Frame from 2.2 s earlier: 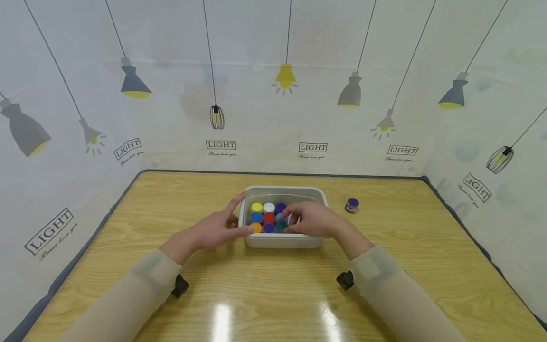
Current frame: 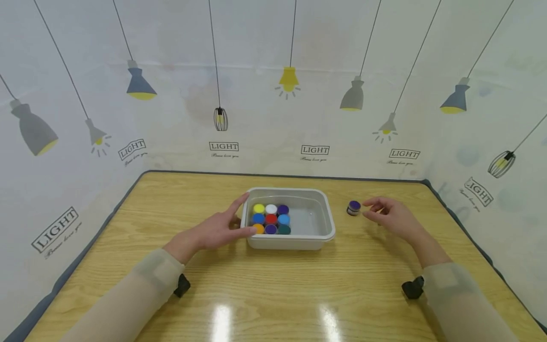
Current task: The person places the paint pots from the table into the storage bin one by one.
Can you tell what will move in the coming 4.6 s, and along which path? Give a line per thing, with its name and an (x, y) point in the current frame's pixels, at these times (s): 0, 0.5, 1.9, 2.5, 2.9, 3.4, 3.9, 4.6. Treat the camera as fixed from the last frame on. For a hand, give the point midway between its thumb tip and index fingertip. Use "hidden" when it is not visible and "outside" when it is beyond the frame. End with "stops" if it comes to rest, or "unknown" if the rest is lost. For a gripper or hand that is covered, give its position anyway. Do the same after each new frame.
purple paint pot: (354, 208) (353, 207) (345, 201) (323, 200) (305, 202) (296, 204) (297, 210) (295, 213)
right hand: (359, 207) (352, 204) (342, 200) (321, 200) (304, 201) (295, 203) (295, 209) (295, 211)

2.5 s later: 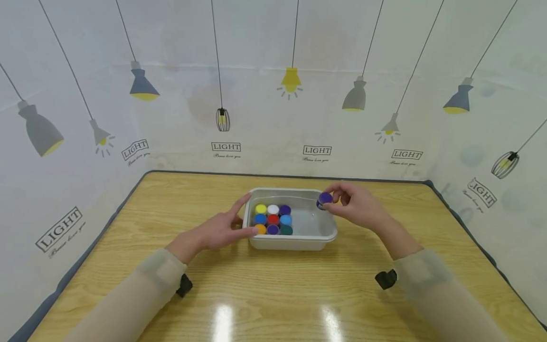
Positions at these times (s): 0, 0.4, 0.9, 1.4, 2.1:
purple paint pot: (325, 200) (307, 202) (298, 205) (298, 210) (297, 213)
right hand: (323, 200) (306, 202) (297, 203) (297, 209) (297, 211)

